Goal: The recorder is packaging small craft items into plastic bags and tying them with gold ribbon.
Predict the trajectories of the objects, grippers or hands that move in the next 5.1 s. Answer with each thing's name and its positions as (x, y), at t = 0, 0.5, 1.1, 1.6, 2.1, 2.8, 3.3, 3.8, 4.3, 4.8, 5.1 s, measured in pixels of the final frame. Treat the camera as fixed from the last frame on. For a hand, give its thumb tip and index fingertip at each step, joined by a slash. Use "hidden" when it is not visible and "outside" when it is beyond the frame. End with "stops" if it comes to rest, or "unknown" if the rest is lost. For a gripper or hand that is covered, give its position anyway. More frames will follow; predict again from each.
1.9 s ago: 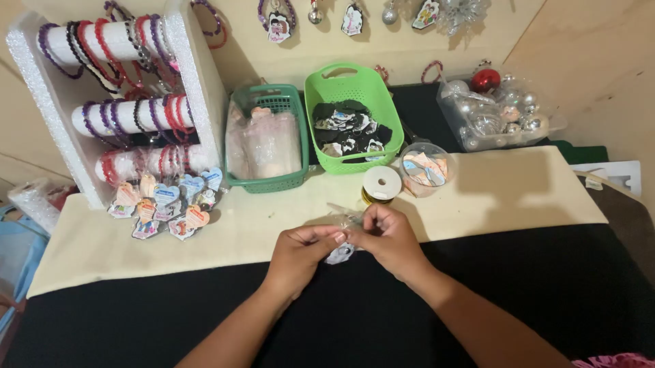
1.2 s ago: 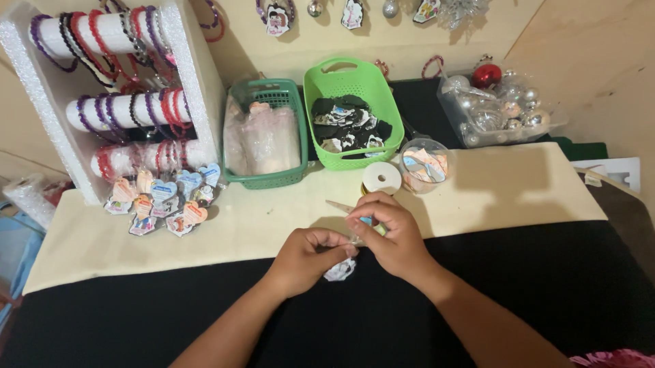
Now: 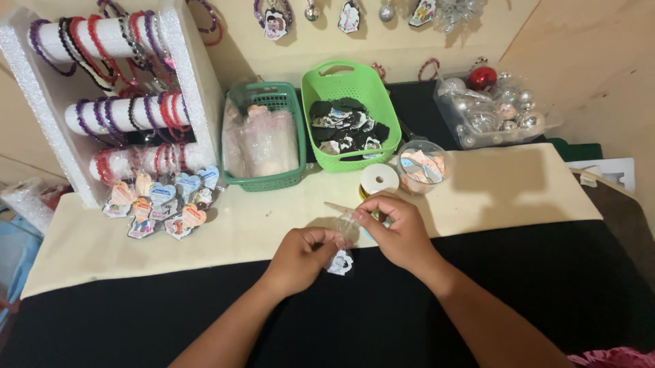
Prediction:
picture charm in clear plastic bag: (341, 258) (335, 252) (329, 247) (329, 248) (331, 250) (352, 269) (342, 263) (341, 259) (341, 239) (329, 236) (320, 234)
piece of gold ribbon: hidden hidden hidden hidden (404, 201) (376, 219) (353, 233) (350, 228) (348, 223) (344, 215) (334, 213)
left hand: (340, 244)/(347, 246) (333, 232)/(342, 237) (330, 230)/(333, 234) (329, 230)/(333, 232) (331, 232)/(333, 234) (360, 246)/(366, 247) (345, 237)/(348, 244) (341, 239)/(344, 241) (338, 234)/(340, 225) (327, 223)/(330, 227) (318, 219)/(323, 221)
right hand: (358, 215)/(359, 215) (410, 172)/(407, 174) (439, 156)/(440, 156) (411, 196)/(418, 199) (403, 221)/(418, 226) (361, 246)/(374, 247) (362, 240)/(368, 237) (359, 237)/(363, 227) (362, 225)/(360, 220) (362, 222)/(374, 214) (362, 243)/(371, 220)

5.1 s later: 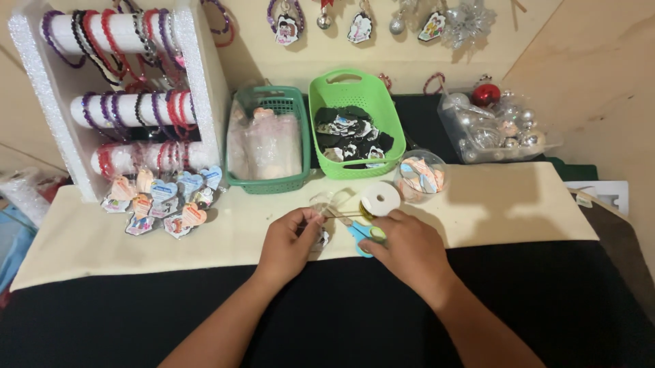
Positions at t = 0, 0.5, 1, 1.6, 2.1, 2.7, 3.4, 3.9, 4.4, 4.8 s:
picture charm in clear plastic bag: (321, 236) (315, 231) (311, 234) (311, 233) (311, 234) (312, 235) (309, 230) (314, 226) (335, 241) (333, 235)
small blue-handled scissors: (356, 229) (359, 241) (369, 245) (347, 241) (346, 241) (345, 242) (359, 227) (351, 231) (339, 224) (339, 224)
piece of gold ribbon: (336, 216) (326, 211) (323, 211) (322, 212) (322, 212) (322, 212) (318, 207) (327, 221) (343, 232) (341, 225)
left hand: (320, 221)/(324, 223) (312, 216)/(315, 218) (308, 216)/(313, 218) (307, 216)/(313, 219) (308, 216)/(312, 220) (309, 217)/(313, 221) (302, 211)/(310, 212) (316, 221)/(317, 218) (330, 238)/(334, 230) (326, 231)/(330, 224)
right hand: (363, 246)/(371, 224) (374, 256)/(379, 244) (386, 255)/(386, 239) (346, 246)/(356, 275) (342, 249)/(353, 276) (339, 250)/(351, 275) (361, 251)/(378, 245) (360, 239)/(362, 237) (357, 233)/(354, 246) (359, 229)/(355, 227)

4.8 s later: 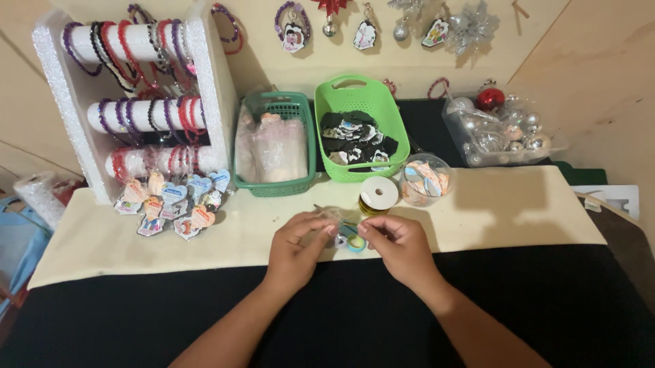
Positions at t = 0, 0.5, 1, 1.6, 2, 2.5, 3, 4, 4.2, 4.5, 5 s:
picture charm in clear plastic bag: (338, 235) (342, 255) (343, 258) (352, 255) (348, 264) (349, 268) (348, 257) (339, 256) (340, 254) (325, 247) (325, 246)
piece of gold ribbon: (346, 226) (345, 236) (346, 240) (349, 235) (349, 244) (348, 248) (348, 240) (345, 238) (346, 237) (332, 225) (332, 225)
left hand: (331, 231)/(335, 224) (340, 241)/(345, 231) (341, 243)/(341, 241) (342, 242)/(347, 235) (344, 250)/(345, 243) (344, 253)/(351, 245) (340, 245)/(343, 237) (339, 238)/(322, 216) (339, 236)/(321, 216) (322, 227)/(307, 214) (323, 227)/(309, 216)
right hand: (363, 230)/(360, 228) (353, 241)/(347, 237) (353, 243)/(348, 241) (354, 236)/(354, 233) (355, 244)/(351, 240) (355, 248)/(355, 244) (354, 241)/(352, 240) (353, 237)/(356, 239) (353, 236)/(356, 238) (407, 197)/(409, 193) (417, 182)/(422, 174)

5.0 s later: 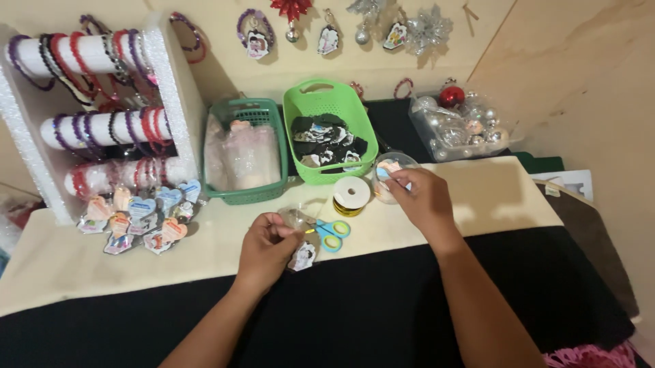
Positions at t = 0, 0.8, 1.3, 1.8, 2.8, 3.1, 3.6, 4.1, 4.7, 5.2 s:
orange heart-shaped tag: hidden (395, 183) (405, 168) (331, 224) (329, 226) (328, 227) stops
right hand: (389, 183)/(393, 175) (402, 176)/(403, 170) (421, 167)/(419, 155) (335, 229)/(332, 212) (331, 230)/(325, 212) (330, 230)/(323, 213) stops

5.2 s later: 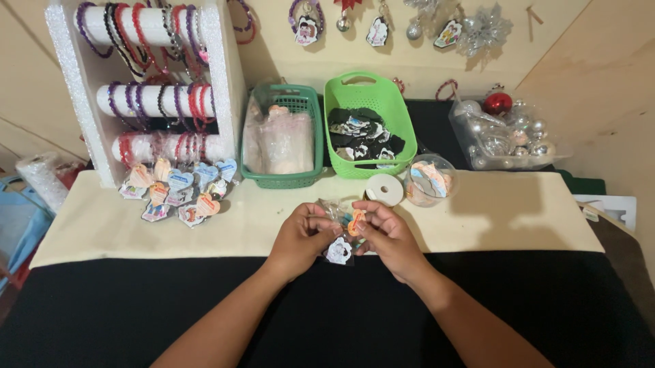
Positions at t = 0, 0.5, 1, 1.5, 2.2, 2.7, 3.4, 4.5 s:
picture charm in clear plastic bag: (339, 247) (339, 248) (341, 248) (343, 251) (347, 251) (347, 248) (346, 251) (356, 290)
left hand: (336, 230)/(326, 216) (337, 230)/(327, 217) (337, 230)/(330, 218) (339, 233)/(330, 219) (343, 232)/(336, 219) (342, 230)/(336, 215) (343, 234)/(333, 213) (356, 276)/(362, 231)
right hand: (361, 225)/(353, 207) (360, 225)/(354, 207) (358, 225)/(353, 207) (355, 232)/(351, 214) (354, 233)/(355, 220) (357, 229)/(358, 218) (355, 237)/(351, 235) (359, 280)/(360, 245)

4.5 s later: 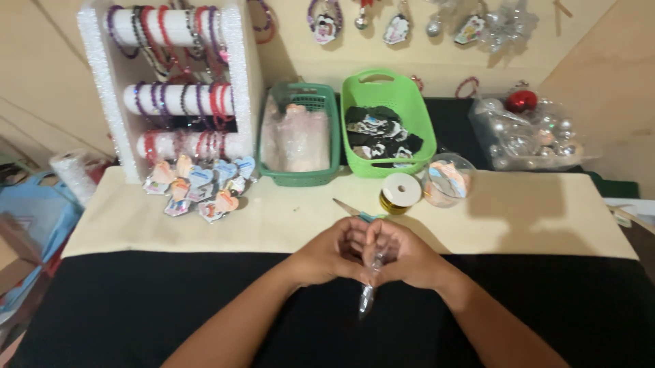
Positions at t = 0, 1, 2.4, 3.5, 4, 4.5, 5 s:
picture charm in clear plastic bag: (367, 293) (356, 248) (364, 246) (356, 245) (295, 179) (136, 187) (147, 190)
orange heart-shaped tag: hidden (372, 229) (368, 231) (366, 226) (295, 166) (139, 174) (159, 179)
left hand: (368, 279)/(375, 233) (357, 237)/(360, 233) (361, 241)/(363, 233) (354, 236)/(357, 227) (283, 178)/(284, 168) (119, 176)/(118, 176) (148, 184)/(137, 183)
right hand: (371, 283)/(372, 248) (375, 228)/(372, 221) (374, 227)/(372, 227) (366, 238)/(359, 236) (368, 231)/(360, 221) (364, 235)/(355, 223) (363, 240)/(353, 228)

